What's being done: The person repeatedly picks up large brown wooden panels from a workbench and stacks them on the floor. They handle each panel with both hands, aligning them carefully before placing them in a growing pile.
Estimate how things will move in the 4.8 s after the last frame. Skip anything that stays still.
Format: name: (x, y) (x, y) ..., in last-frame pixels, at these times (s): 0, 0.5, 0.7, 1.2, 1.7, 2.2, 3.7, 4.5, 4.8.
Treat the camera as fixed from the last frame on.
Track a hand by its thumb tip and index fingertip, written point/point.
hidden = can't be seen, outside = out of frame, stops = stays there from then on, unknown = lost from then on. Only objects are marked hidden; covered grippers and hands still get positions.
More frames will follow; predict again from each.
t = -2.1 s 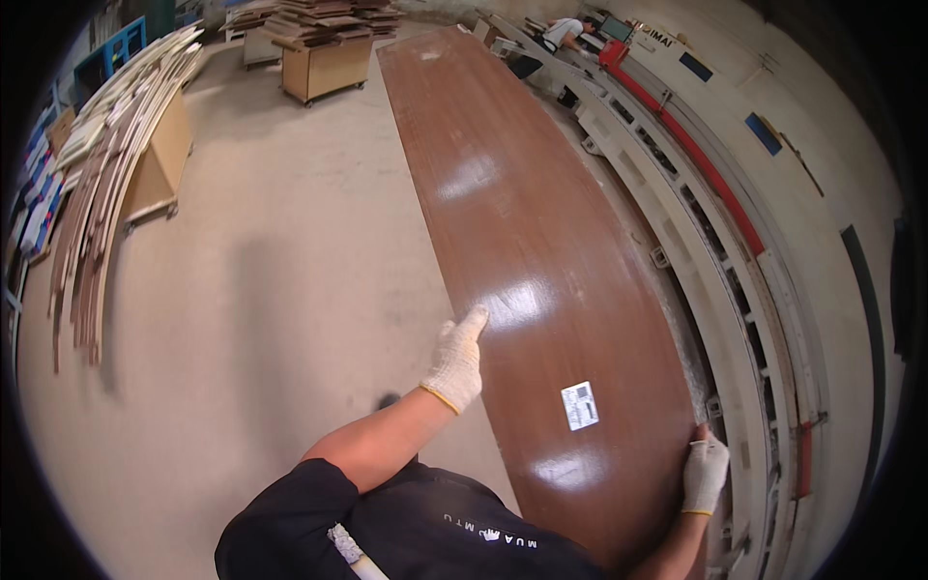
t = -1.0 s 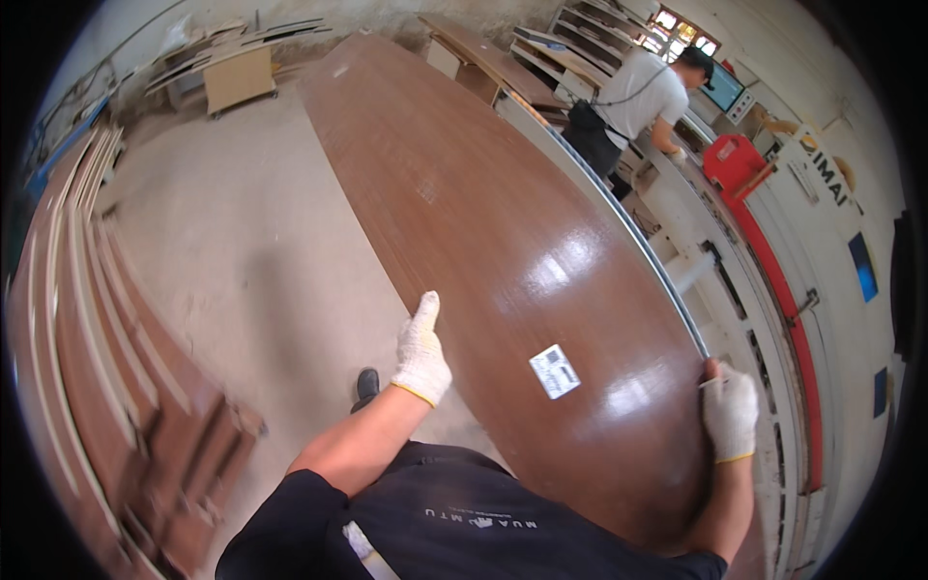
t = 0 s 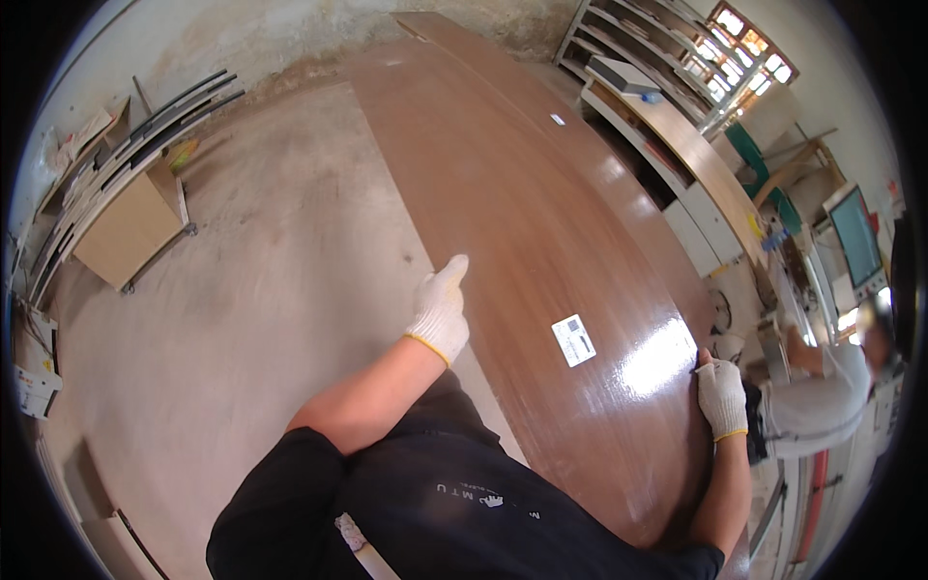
long brown wooden panel: (558, 290) (557, 129) (550, 105) (604, 116) (640, 125) (594, 132) (718, 320) hidden hidden
left hand: (460, 254)/(458, 258) (484, 121)/(481, 127) (485, 105)/(485, 109) (472, 91)/(470, 103) (518, 81)/(516, 79) (588, 145)/(586, 144) (500, 565)/(503, 558) unknown
right hand: (703, 351)/(700, 371) (654, 187)/(658, 212) (632, 163)/(633, 183) (591, 145)/(591, 163) (589, 170)/(599, 168) (571, 239)/(580, 234) outside unknown

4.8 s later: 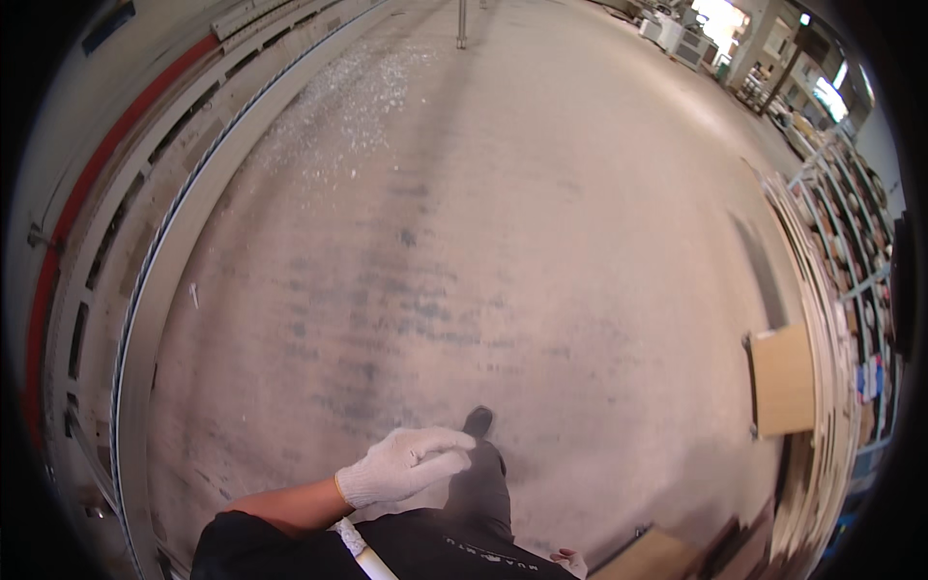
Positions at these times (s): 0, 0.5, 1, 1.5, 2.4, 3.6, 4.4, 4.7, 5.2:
left hand: (445, 460)/(454, 445) (580, 71)/(582, 74) (575, 17)/(573, 21) outside outside outside outside outside outside
right hand: (545, 525)/(546, 515) (615, 142)/(612, 142) (608, 34)/(607, 35) (600, 8)/(598, 7) outside outside outside outside outside

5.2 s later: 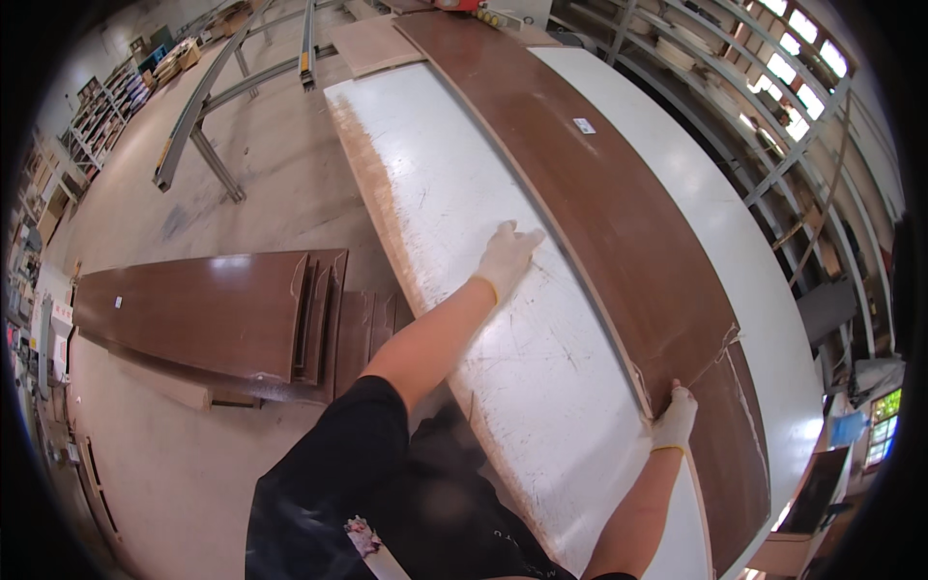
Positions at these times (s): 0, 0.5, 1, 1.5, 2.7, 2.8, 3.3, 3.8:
long brown wooden panel: (594, 188) (602, 230) (605, 381) (512, 435) (207, 357) (197, 340) (169, 311) (180, 307)
left hand: (539, 239)/(519, 226) (529, 184)/(544, 188) (520, 344)/(532, 344) (408, 437)/(422, 424) (187, 392)/(194, 387) (177, 378)/(185, 373) (162, 350)/(172, 345) (223, 332)/(207, 329)
right hand: (679, 381)/(676, 377) (692, 512)/(676, 504) (681, 577)/(674, 576) (708, 523)/(702, 518) (552, 338)/(564, 343) (527, 328)/(539, 336) (321, 300)/(331, 305) (352, 329)/(362, 330)

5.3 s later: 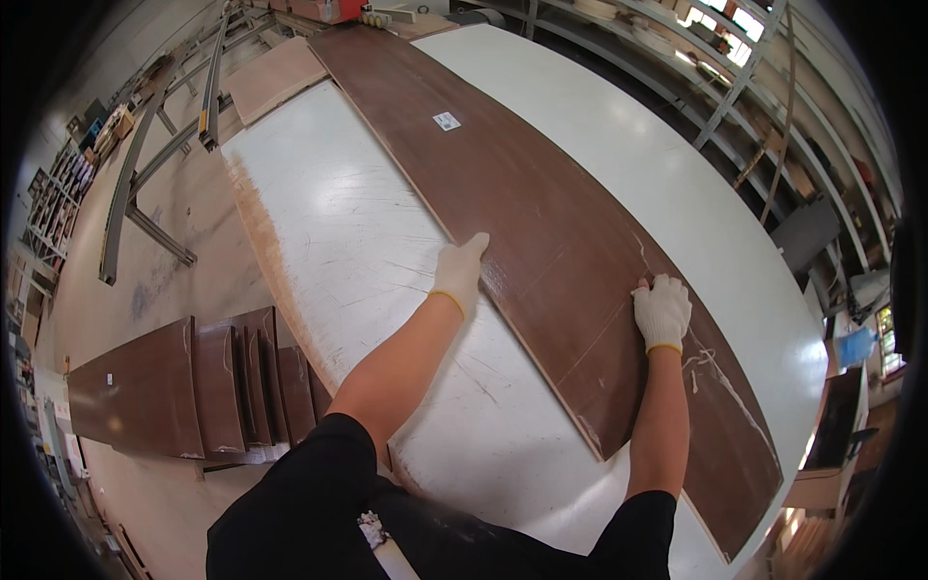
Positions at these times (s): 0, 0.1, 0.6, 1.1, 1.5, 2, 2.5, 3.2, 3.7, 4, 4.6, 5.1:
long brown wooden panel: (486, 188) (479, 201) (469, 287) (428, 255) (199, 270) (155, 391) (129, 394) (159, 394) (131, 391) stops
brown wooden panel with peeling strips: (703, 377) (703, 377) (703, 377) (703, 377) (703, 377) (703, 377) (703, 377) (703, 377) (593, 271) (566, 278) (453, 441) (487, 475)
left hand: (483, 239)/(477, 242) (479, 259)/(479, 260) (415, 300)/(455, 297) (360, 328)/(385, 310) (140, 405)/(142, 372) (134, 432)/(139, 427) (99, 411)/(95, 417) (137, 417)/(132, 420) (365, 335)/(356, 306) (340, 322)/(326, 297) (416, 503)/(425, 485) (440, 565)/(454, 546)
right hand: (641, 282)/(659, 285) (643, 294)/(661, 298) (671, 418)/(665, 444) (752, 461)/(751, 458) (633, 330)/(639, 305) (199, 309)/(229, 308) (144, 337)/(156, 325) (350, 350)/(363, 325) (662, 262)/(674, 261) (640, 264)/(654, 262) (576, 481)/(595, 465) (637, 556)/(635, 560)

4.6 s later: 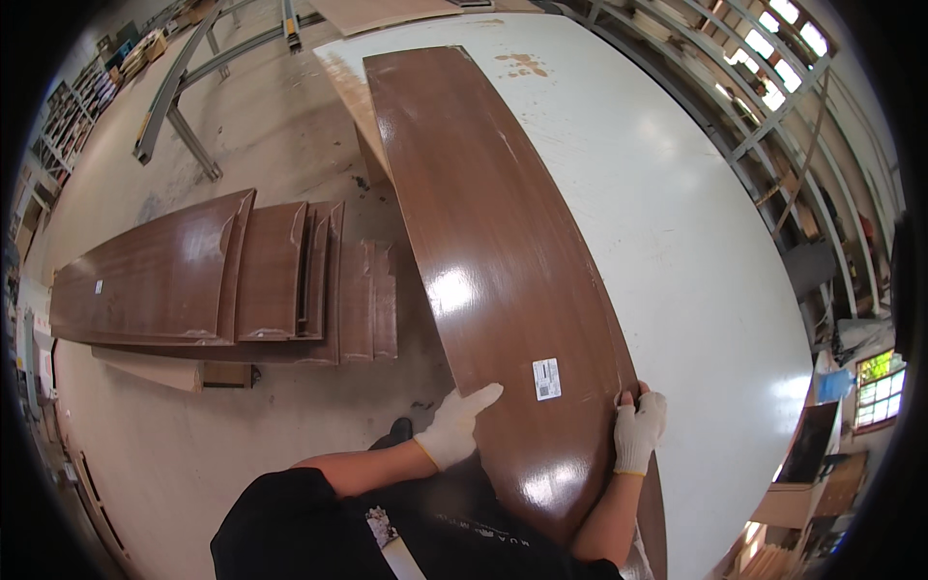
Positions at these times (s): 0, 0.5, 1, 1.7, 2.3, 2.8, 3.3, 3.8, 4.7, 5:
brown wooden panel with peeling strips: (529, 341) (559, 393) (571, 405) (585, 381) (236, 278) (133, 287) (116, 296) (133, 278) (146, 273) (146, 273)
long brown wooden panel: hidden hidden hidden hidden outside outside outside outside (561, 87) (576, 125)
left hand: (494, 397)/(502, 381) (534, 456)/(544, 436) (549, 477)/(556, 463) (515, 496)/(538, 476) (175, 381)/(182, 362) (100, 332)/(108, 324) (116, 294)/(110, 301) (115, 300)/(105, 301) (494, 177)/(486, 166) (490, 180)/(481, 163)
right hand: (626, 399)/(641, 386) (660, 496)/(656, 505) (670, 499)/(664, 515) (762, 455)/(753, 470) (545, 202)/(594, 239) (195, 184)/(222, 179) (159, 254)/(162, 232) (172, 263)/(168, 241) (666, 187)/(675, 184) (674, 195)/(679, 200)

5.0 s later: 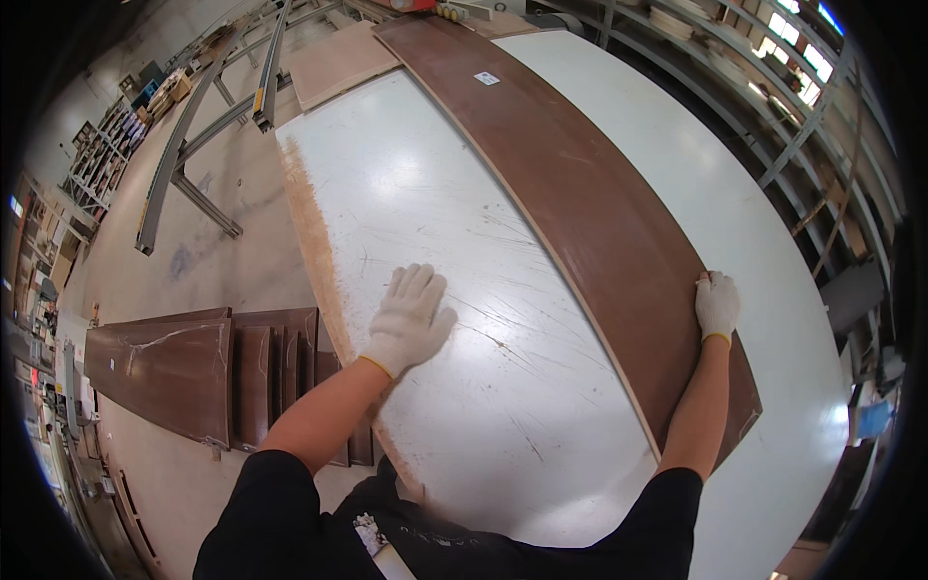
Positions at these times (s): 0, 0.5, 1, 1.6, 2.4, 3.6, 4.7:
long brown wooden panel: (580, 188) (549, 305) (497, 482) (455, 566) (166, 417) (145, 361) (159, 373)
left hand: (448, 310)/(438, 287) (423, 299)/(395, 265) (428, 474)/(444, 470) outside/(414, 579) (171, 476)/(179, 467) (151, 375)/(141, 373) (146, 371)/(139, 369)
right hand: (702, 276)/(710, 277) (654, 513)/(669, 506) outside outside (323, 566)/(363, 577) (179, 339)/(180, 318) (248, 409)/(257, 392)

